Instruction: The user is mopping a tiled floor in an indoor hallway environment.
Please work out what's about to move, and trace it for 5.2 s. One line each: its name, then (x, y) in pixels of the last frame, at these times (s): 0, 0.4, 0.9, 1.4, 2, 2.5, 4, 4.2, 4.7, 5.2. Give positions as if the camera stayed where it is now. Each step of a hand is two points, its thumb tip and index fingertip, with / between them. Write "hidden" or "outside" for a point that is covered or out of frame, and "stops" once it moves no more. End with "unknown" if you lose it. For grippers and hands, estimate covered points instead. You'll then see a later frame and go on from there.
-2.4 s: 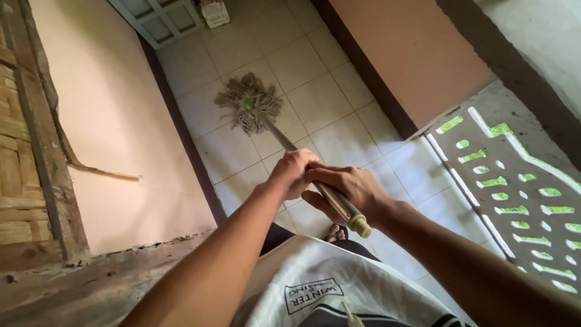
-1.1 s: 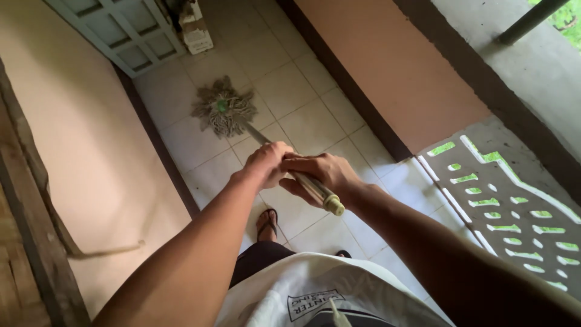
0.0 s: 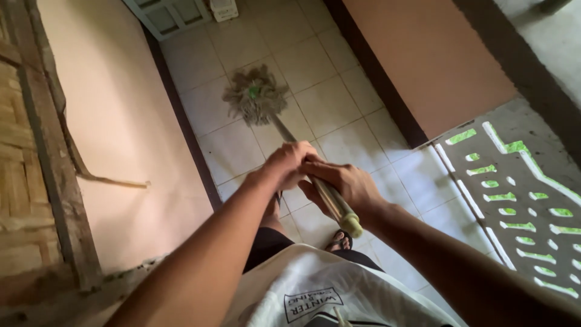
string mop with metal handle: (285, 134) (275, 111) (276, 115) (287, 138) (280, 130) (275, 106) (274, 118) (269, 105) (270, 100) (297, 129)
left hand: (312, 171)/(320, 163) (295, 147)/(305, 141) (294, 149)/(304, 143) (315, 167)/(319, 166) (308, 167)/(316, 162) (295, 142)/(304, 135) (295, 155)/(301, 147) (287, 146)/(294, 136) (296, 117)/(299, 128) (326, 163)/(327, 149)
right hand: (304, 192)/(302, 176) (287, 162)/(287, 149) (293, 163)/(291, 146) (311, 194)/(307, 176) (300, 185)/(297, 171) (292, 155)/(291, 142) (285, 172)/(279, 156) (276, 160)/(271, 143) (289, 151)/(282, 137) (314, 186)/(313, 174)

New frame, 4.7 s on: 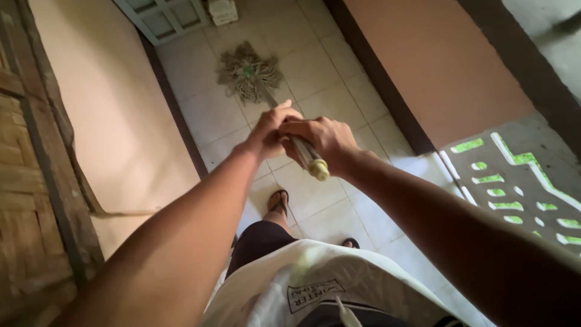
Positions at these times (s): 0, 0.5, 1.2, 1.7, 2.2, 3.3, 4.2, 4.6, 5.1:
string mop with metal handle: (272, 103) (300, 131) (296, 106) (297, 103) (298, 125) (300, 98) (306, 120) (306, 139) (304, 121)
left hand: (298, 119)/(301, 130) (329, 165)/(329, 151) (321, 138)/(325, 136) (316, 131)/(327, 124) (315, 164)/(326, 157) (333, 113)/(342, 103) (331, 151)/(338, 144) (319, 174)/(330, 172) (313, 154)/(330, 150)
right hand: (291, 154)/(284, 139) (317, 188)/(316, 176) (311, 160)/(306, 143) (312, 149)/(311, 138) (316, 183)/(314, 168) (324, 106)/(323, 102) (325, 165)/(325, 156) (322, 195)/(321, 177) (320, 171)/(317, 157)

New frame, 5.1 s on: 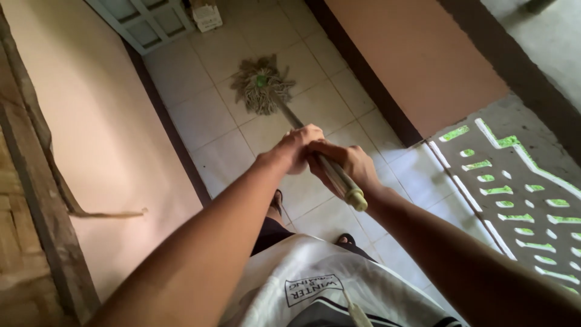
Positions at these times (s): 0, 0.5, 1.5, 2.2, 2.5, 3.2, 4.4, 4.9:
string mop with metal handle: (293, 119) (287, 103) (294, 139) (284, 97) (277, 86) (294, 128) (282, 97) (283, 117)
left hand: (305, 152)/(321, 146) (302, 133)/(311, 132) (309, 173)/(322, 167) (307, 116)/(314, 116) (298, 98)/(305, 101) (312, 159)/(322, 154) (295, 126)/(303, 126) (301, 149)/(309, 147)
right hand: (312, 168)/(308, 155) (305, 141)/(305, 133) (313, 191)/(310, 176) (306, 119)/(306, 114) (301, 102)/(299, 99) (319, 176)/(315, 164) (301, 139)/(296, 127) (303, 167)/(300, 152)

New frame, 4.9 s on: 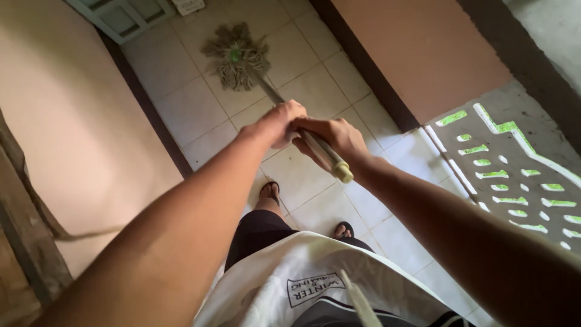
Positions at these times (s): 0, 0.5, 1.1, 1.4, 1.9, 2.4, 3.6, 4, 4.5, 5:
string mop with metal handle: (274, 96) (287, 119) (289, 119) (283, 104) (276, 83) (281, 106) (282, 101) (284, 96) (285, 98) (288, 112)
left hand: (294, 131)/(301, 128) (310, 157)/(316, 150) (309, 158)/(316, 148) (300, 144)/(311, 137) (291, 119)/(301, 118) (302, 147)/(312, 139) (296, 140)/(306, 137) (298, 135)/(307, 128) (300, 139)/(311, 129) (316, 153)/(318, 146)
right hand: (296, 146)/(292, 131) (311, 171)/(307, 154) (310, 166)/(306, 153) (306, 153)/(301, 140) (299, 127)/(296, 115) (306, 156)/(302, 141) (304, 149)/(298, 135) (306, 144)/(300, 130) (309, 149)/(301, 133) (319, 163)/(313, 145)

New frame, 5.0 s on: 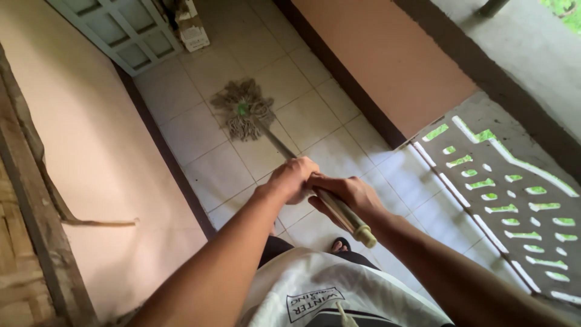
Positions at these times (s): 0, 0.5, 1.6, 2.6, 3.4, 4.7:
string mop with metal handle: (285, 151) (284, 159) (279, 129) (294, 155) (276, 129) (283, 168)
left hand: (313, 187)/(315, 181) (313, 194)/(317, 186) (302, 161)/(306, 156) (317, 188)/(321, 185) (294, 160)/(298, 157) (311, 204)/(314, 195)
right hand: (316, 200)/(310, 183) (313, 211)/(308, 195) (306, 170)/(301, 155) (323, 205)/(314, 186) (301, 173)/(293, 160) (298, 233)/(305, 212)

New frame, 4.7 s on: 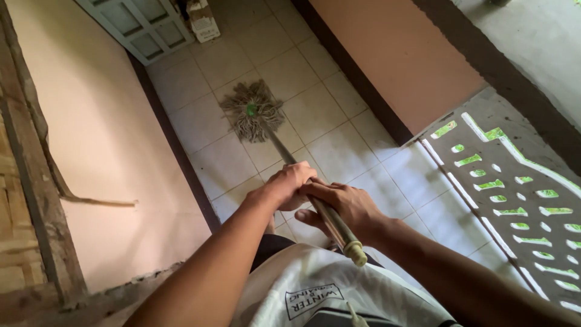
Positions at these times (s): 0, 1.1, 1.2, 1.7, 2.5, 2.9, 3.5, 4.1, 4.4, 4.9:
string mop with metal handle: (286, 155) (271, 131) (271, 132) (277, 146) (280, 147) (265, 118) (264, 116) (293, 165) (287, 160) (278, 139)
left hand: (313, 194)/(317, 185) (290, 168)/(293, 160) (291, 171)/(294, 162) (302, 183)/(306, 174) (301, 177)/(310, 172) (287, 142)/(296, 140) (285, 141)/(291, 139) (321, 198)/(326, 191) (314, 191)/(319, 186) (298, 169)/(305, 163)
right hand: (298, 220)/(306, 200) (282, 185)/(282, 165) (283, 189)/(285, 167) (293, 204)/(295, 184) (299, 199)/(296, 185) (286, 159)/(283, 149) (281, 157)/(281, 147) (318, 222)/(316, 204) (312, 214)/(309, 198) (295, 189)/(290, 174)

